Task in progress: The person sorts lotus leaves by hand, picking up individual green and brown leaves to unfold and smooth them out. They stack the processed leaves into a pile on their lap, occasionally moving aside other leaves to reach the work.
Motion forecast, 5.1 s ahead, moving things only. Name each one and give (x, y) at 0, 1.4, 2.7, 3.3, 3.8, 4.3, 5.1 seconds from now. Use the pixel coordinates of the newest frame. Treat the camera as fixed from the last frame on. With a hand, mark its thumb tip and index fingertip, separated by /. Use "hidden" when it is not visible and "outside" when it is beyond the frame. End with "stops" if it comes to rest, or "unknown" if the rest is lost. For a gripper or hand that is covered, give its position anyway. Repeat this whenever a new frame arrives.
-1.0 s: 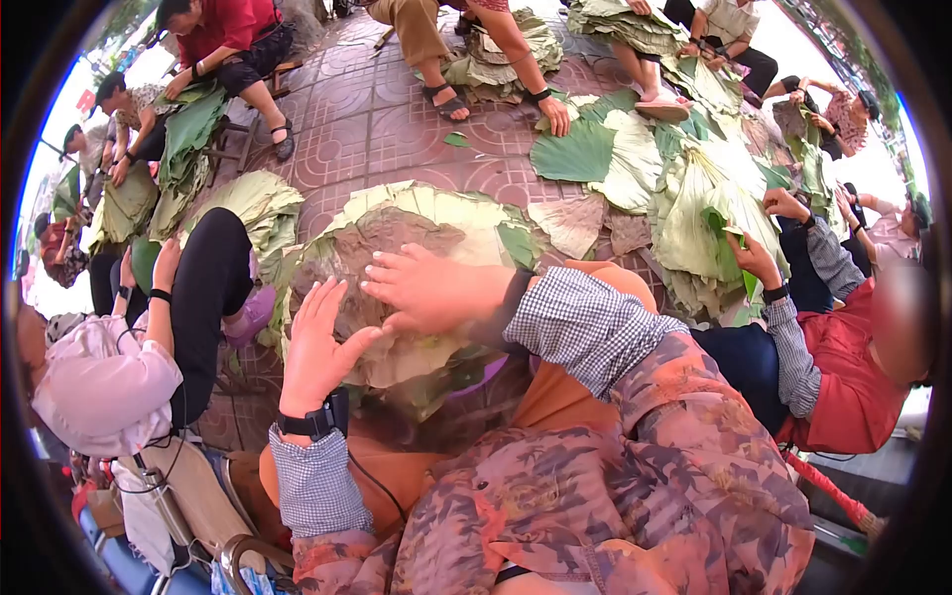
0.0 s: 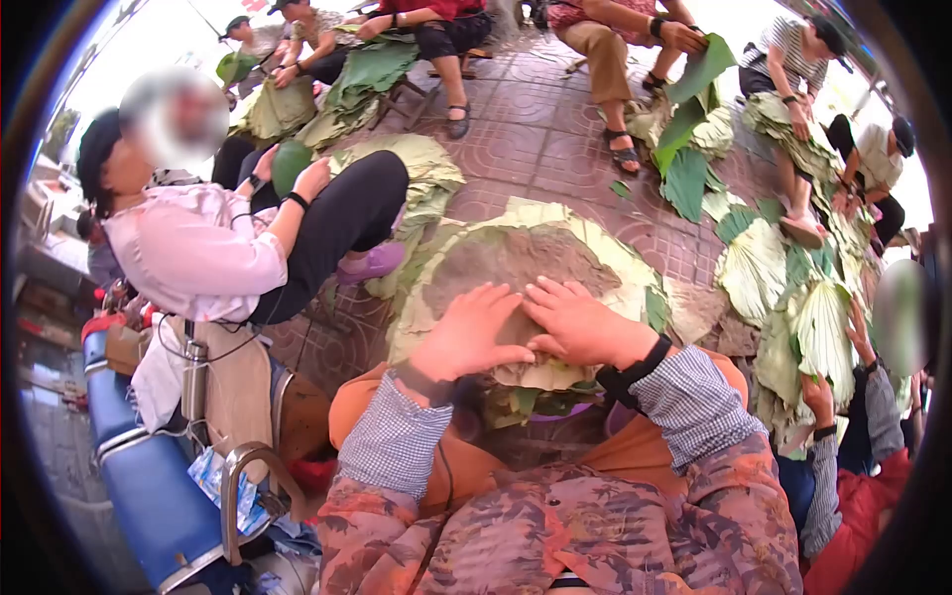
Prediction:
brown dried lotus leaf: (518, 275) (522, 275) (485, 321) (484, 320) (527, 302) (549, 291) (546, 287)
left hand: (526, 356)/(514, 295) (528, 359)/(519, 298) (406, 307)/(398, 282) (390, 332)/(384, 306) (406, 345)/(402, 322) (310, 362)/(304, 352) (313, 359)/(313, 351)
right hand: (536, 346)/(527, 301) (536, 347)/(527, 302) (540, 400)/(505, 344) (538, 385)/(506, 344) (541, 388)/(517, 345) (554, 410)/(523, 343) (553, 408)/(524, 343)

